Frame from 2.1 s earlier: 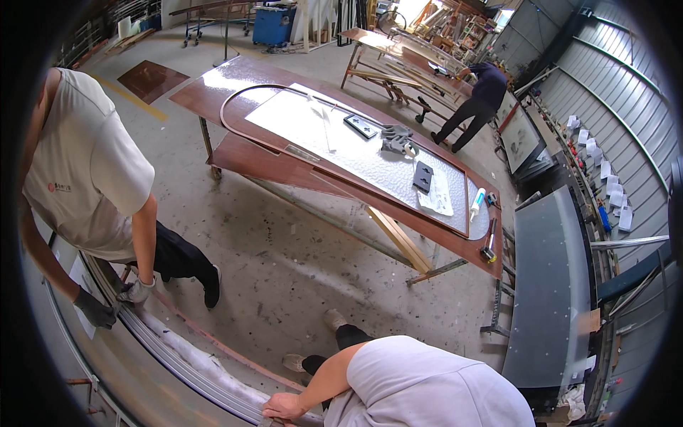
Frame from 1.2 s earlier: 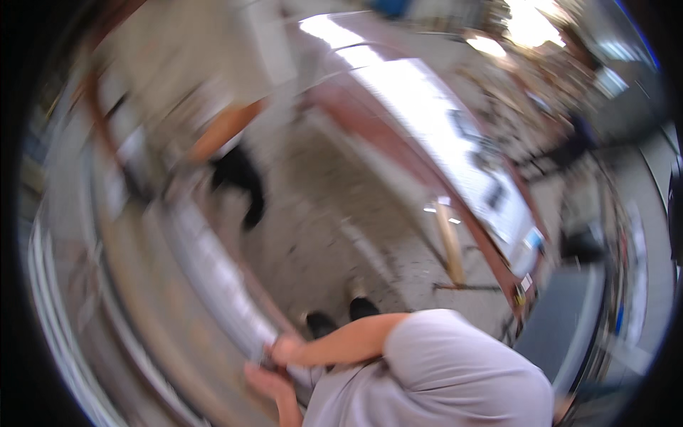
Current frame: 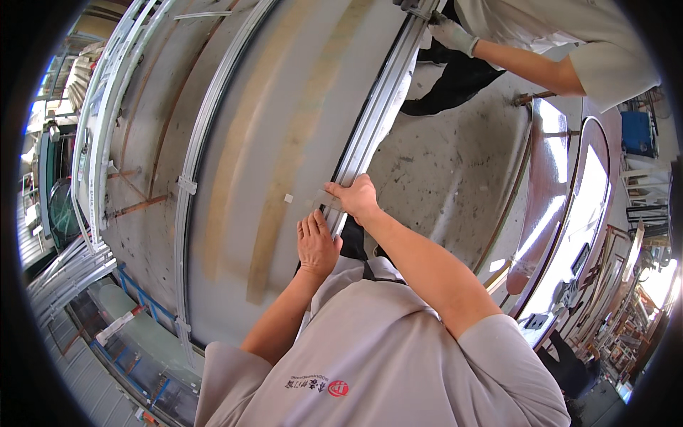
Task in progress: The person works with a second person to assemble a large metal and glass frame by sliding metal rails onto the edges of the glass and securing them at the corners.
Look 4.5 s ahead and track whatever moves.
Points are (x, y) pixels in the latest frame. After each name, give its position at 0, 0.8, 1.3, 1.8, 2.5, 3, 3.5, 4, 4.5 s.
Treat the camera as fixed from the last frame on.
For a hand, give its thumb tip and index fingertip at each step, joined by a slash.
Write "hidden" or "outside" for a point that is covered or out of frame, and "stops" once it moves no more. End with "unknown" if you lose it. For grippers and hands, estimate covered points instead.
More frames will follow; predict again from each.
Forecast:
left hand: (335, 237)/(316, 210) (333, 236)/(318, 209) (321, 165)/(310, 157) (333, 169)/(319, 161) (343, 174)/(329, 167) (335, 170)/(325, 163) (336, 226)/(321, 208) (336, 308)/(329, 308) (361, 339)/(362, 336)
right hand: (330, 186)/(353, 189) (332, 179)/(349, 185) (347, 202)/(345, 214) (348, 204)/(346, 221) (353, 211)/(357, 222) (353, 202)/(349, 216) (353, 212)/(364, 203) (373, 219)/(376, 223) (361, 289)/(366, 289)

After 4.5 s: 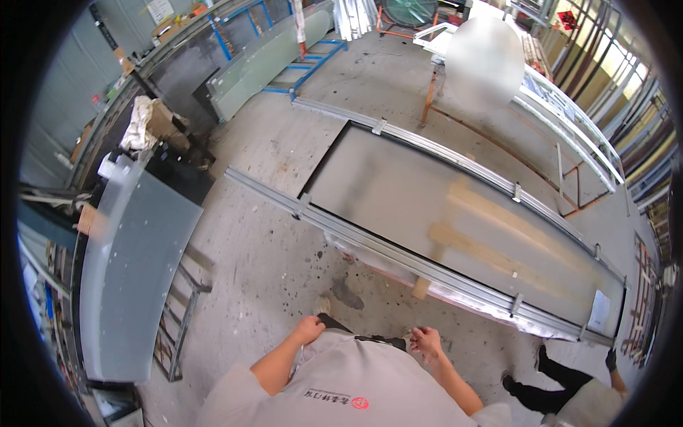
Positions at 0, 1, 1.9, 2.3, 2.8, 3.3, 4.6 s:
left hand: (323, 326)/(320, 326) (298, 208)/(296, 202) (310, 239)/(313, 237) (307, 240)/(317, 239) (309, 225)/(311, 228) (305, 216)/(303, 220) (307, 210)/(305, 216)
right hand: (413, 329)/(412, 334) (310, 231)/(299, 235) (328, 243)/(330, 242) (321, 238)/(324, 237) (311, 245)/(306, 251) (300, 231)/(290, 232) (294, 228)/(295, 228)

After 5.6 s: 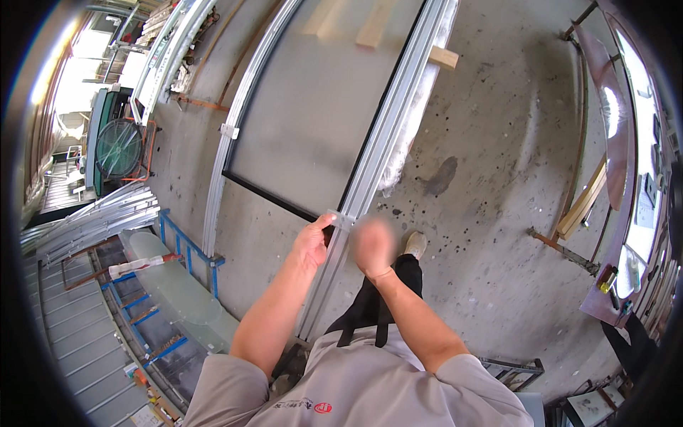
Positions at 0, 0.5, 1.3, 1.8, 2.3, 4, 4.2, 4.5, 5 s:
long frosted glass panel with clamped aluminium rails: (347, 27) (347, 27) (347, 27) (348, 8) outside hidden hidden hidden hidden
left hand: (333, 215)/(340, 218) (338, 212)/(344, 214) (246, 208)/(262, 214) (264, 156)/(271, 154) (272, 157)/(273, 153) outside outside outside outside
right hand: (360, 231)/(361, 233) (368, 224)/(366, 228) (308, 271)/(304, 269) (359, 215)/(358, 209) (366, 212)/(362, 194) (584, 2)/(575, 2) outside outside unknown

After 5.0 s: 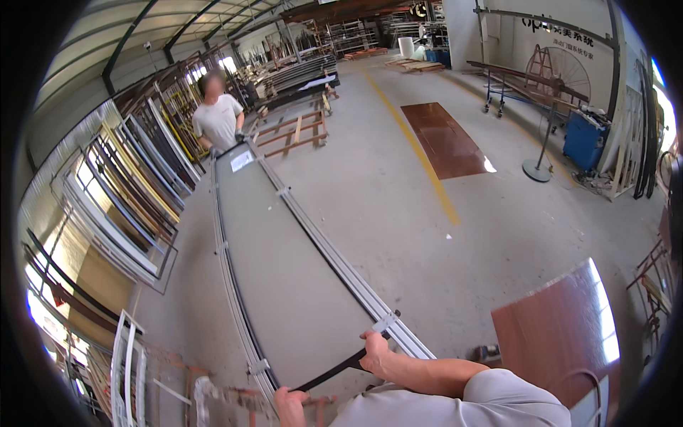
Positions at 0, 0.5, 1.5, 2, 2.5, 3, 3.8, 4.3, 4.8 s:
long frosted glass panel with clamped aluminium rails: (269, 251) (275, 188) (274, 146) (277, 127) (283, 119) (284, 117) (298, 136) (299, 142) (290, 144)
left hand: (303, 388)/(301, 387) (316, 281)/(318, 290) (324, 198)/(326, 201) (331, 155)/(330, 155) (331, 137)/(330, 137) (331, 123)/(331, 125) (348, 137)/(347, 138) (347, 142)/(346, 142) (350, 128)/(352, 129)
right hand: (362, 335)/(361, 336) (353, 230)/(353, 238) (340, 142)/(340, 143) (334, 119)/(335, 121) (331, 109)/(332, 110) (328, 106)/(329, 106) (338, 123)/(338, 124) (341, 129)/(340, 130) (349, 124)/(349, 124)

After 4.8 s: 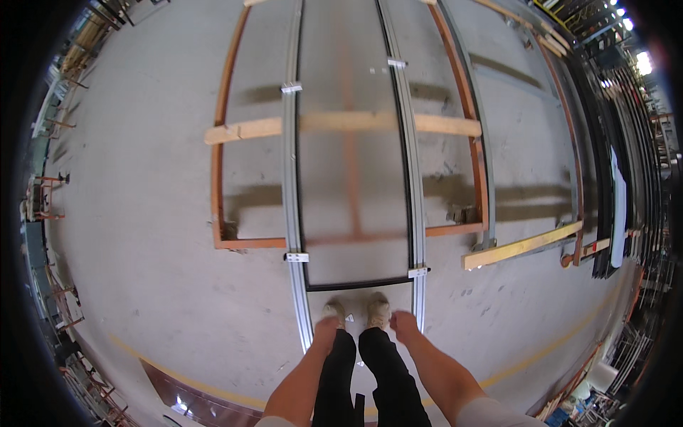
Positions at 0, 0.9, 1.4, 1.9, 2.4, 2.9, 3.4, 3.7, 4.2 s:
left hand: (334, 325)/(334, 327) (230, 365)/(235, 363) (224, 364)/(228, 363) (147, 337)/(148, 340) (177, 380)/(174, 385) (134, 372)/(137, 373) (117, 332)/(122, 334) (83, 315)/(87, 314) (93, 322)/(96, 324)
right hand: (387, 322)/(387, 321) (395, 361)/(389, 359) (435, 354)/(432, 358) (363, 377)/(366, 381) (148, 322)/(158, 312) (244, 300)/(252, 300) (146, 243)/(154, 240) (96, 241)/(104, 240) (83, 213)/(85, 214)

